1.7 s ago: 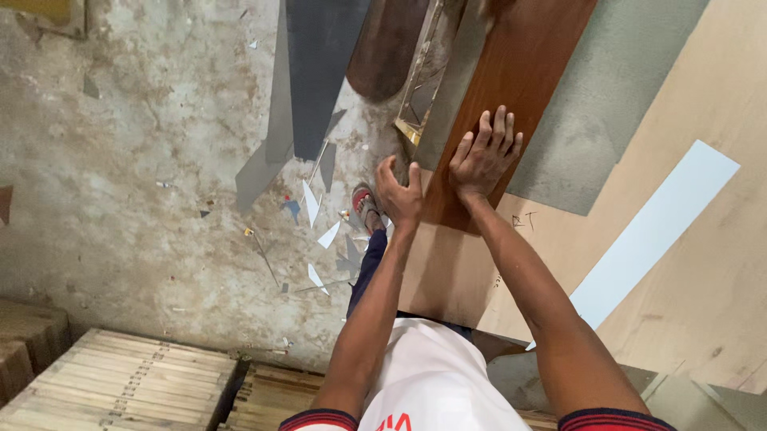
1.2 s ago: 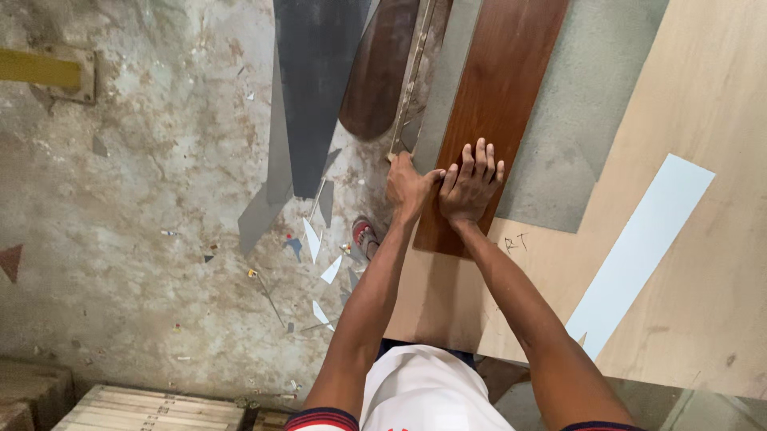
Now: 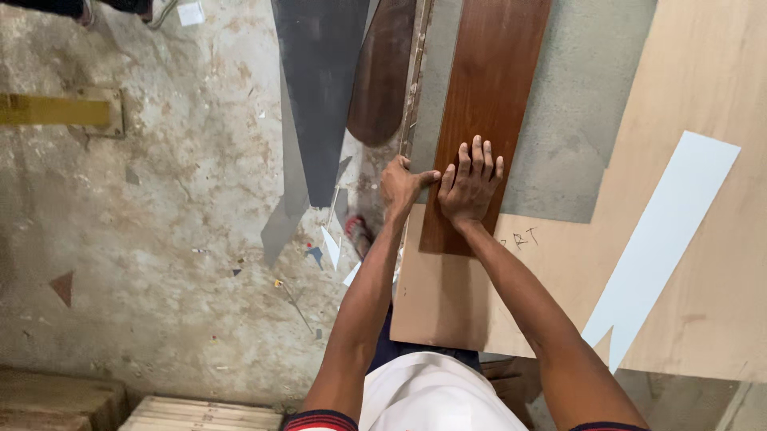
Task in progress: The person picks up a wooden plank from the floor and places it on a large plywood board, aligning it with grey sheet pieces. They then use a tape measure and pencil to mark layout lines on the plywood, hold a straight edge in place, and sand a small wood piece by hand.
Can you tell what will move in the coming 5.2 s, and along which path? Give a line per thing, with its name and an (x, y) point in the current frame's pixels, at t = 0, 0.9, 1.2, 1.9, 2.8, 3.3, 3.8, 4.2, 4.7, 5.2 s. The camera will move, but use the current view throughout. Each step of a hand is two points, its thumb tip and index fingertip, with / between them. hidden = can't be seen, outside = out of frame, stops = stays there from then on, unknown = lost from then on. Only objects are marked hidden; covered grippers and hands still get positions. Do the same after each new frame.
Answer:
long reddish-brown wooden plank: (494, 66) (494, 66) (494, 66) (494, 66) (494, 66) (494, 66) (479, 89) (500, 43) (494, 96) (482, 190)
narrow grey laminate strip: (435, 72) (435, 72) (435, 72) (426, 70) outside (566, 19) (712, 57) stops
left hand: (438, 175)/(411, 170) (436, 196)/(409, 186) (431, 200)/(406, 186) (437, 121)/(405, 125) outside unknown
right hand: (452, 167)/(464, 144) (450, 186)/(462, 166) (444, 191)/(457, 171) (435, 205)/(447, 189) (432, 214)/(444, 198) (432, 205)/(450, 188) (406, 219)/(472, 214) (411, 216)/(468, 212) (398, 308)/(453, 305) (448, 393)/(435, 402)

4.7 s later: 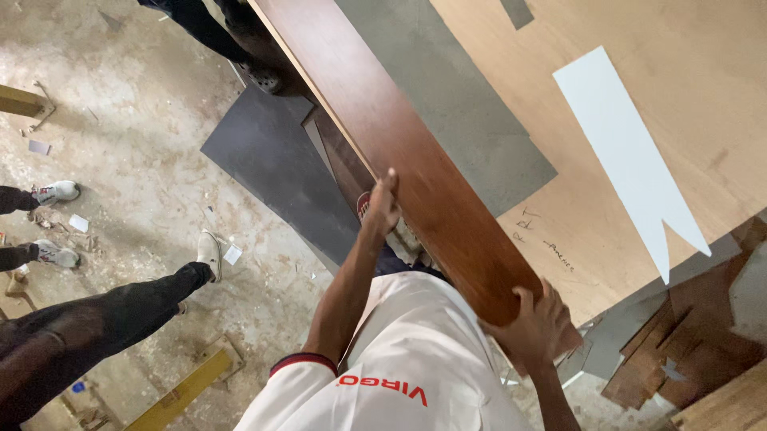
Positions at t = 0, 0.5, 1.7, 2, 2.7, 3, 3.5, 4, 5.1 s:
long reddish-brown wooden plank: (401, 150) (451, 200) (614, 134) (581, 81) stops
wide grey laminate sheet: (437, 84) (437, 84) (426, 102) (403, 79) (375, 50) (372, 48) (382, 62) (412, 98) (464, 169)
left hand: (391, 167)/(396, 165) (465, 270)/(460, 253) (409, 170)/(372, 169) (407, 172)/(392, 175) (419, 187)/(410, 194) (418, 187)/(410, 191) (411, 189)/(399, 194) (422, 203)/(415, 219) (394, 246)/(388, 246)
right hand: (481, 322)/(519, 287) (591, 361)/(592, 378) (613, 295)/(628, 305) (469, 210)/(504, 194) (449, 216)/(495, 198) (448, 216)/(493, 199) (448, 219)/(489, 194) (454, 218)/(490, 203) (462, 202)/(485, 186)

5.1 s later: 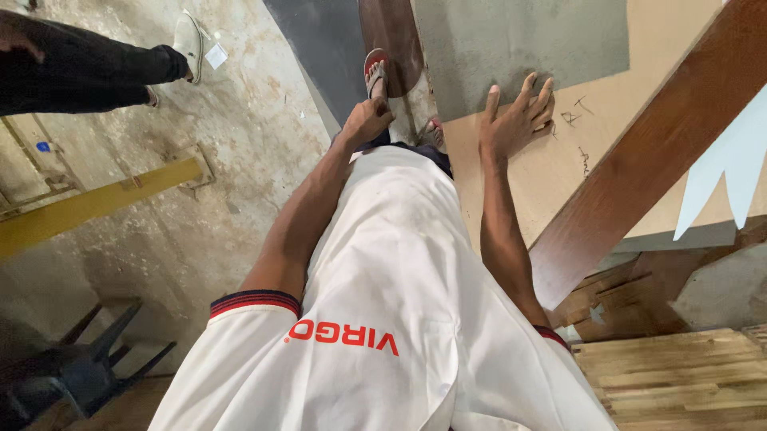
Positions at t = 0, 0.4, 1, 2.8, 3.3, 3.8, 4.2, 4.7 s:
wide grey laminate sheet: (521, 36) outside outside outside stops
left hand: (394, 114)/(388, 113) (387, 56)/(383, 57) outside (403, 163)/(403, 157) (389, 163)/(388, 162) (394, 144)/(394, 135) (395, 144)/(389, 143) (393, 145)/(385, 144)
right hand: (495, 88)/(532, 77) (494, 93)/(531, 81) (498, 125)/(541, 117) unknown

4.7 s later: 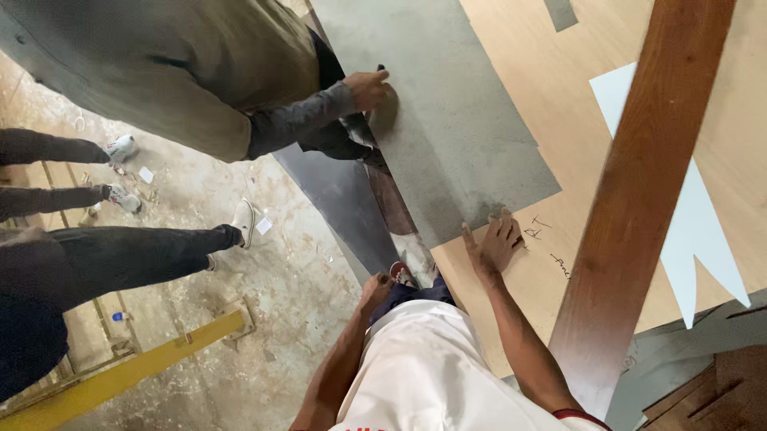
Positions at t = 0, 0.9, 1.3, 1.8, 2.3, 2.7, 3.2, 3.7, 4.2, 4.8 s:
wide grey laminate sheet: (431, 90) (431, 90) (431, 90) (431, 90) (431, 90) (431, 90) (431, 90) (466, 93) (503, 87) (554, 62)
narrow grey laminate strip: (560, 13) (560, 13) (560, 13) (560, 13) (560, 13) (560, 13) (560, 13) (560, 13) (560, 13) (414, 55)
left hand: (398, 273)/(393, 274) (399, 275)/(393, 276) (399, 274)/(394, 276) (397, 273)/(392, 276) (398, 273)/(392, 274) (397, 269)/(393, 269) (402, 263)/(396, 266) (406, 249)/(404, 249) (361, 224)/(361, 228) (342, 217)/(341, 221)
right hand: (464, 227)/(491, 219) (465, 226)/(493, 217) (465, 227)/(492, 217) (466, 227)/(492, 217) (470, 226)/(498, 221) (473, 223)/(501, 217) (475, 221)/(503, 215) (501, 204)/(550, 232) (588, 160)/(585, 176) (467, 144)/(490, 127)

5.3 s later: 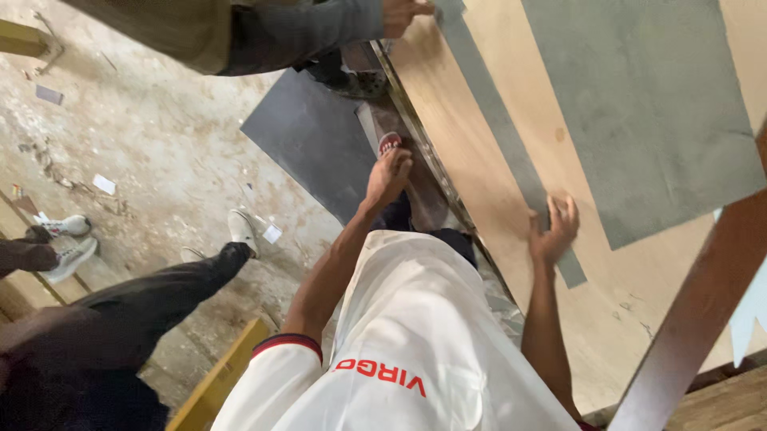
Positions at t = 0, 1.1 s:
narrow grey laminate strip: (485, 96) outside
left hand: (408, 163)/(406, 155) (401, 72)/(405, 47)
right hand: (529, 211)/(551, 196) (488, 131)/(510, 116)

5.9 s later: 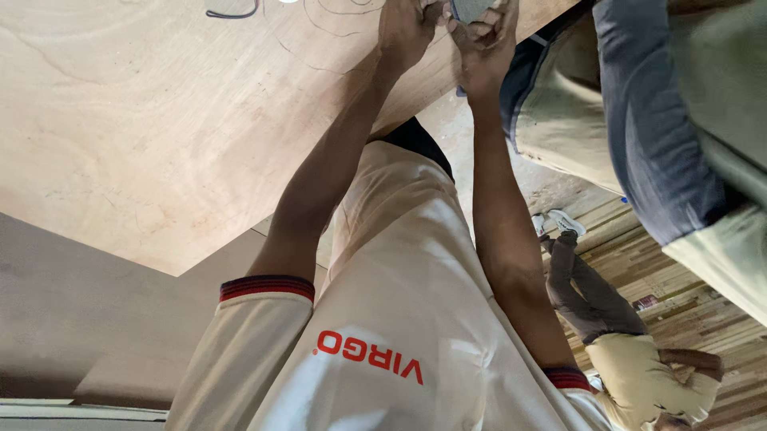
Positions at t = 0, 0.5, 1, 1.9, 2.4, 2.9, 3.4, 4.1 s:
narrow grey laminate strip: (471, 8) (466, 7) outside outside (442, 6) (442, 2) outside outside
right hand: (451, 18)/outside (443, 21)/outside (419, 16)/outside (409, 24)/outside (418, 33)/outside (455, 11)/outside outside outside

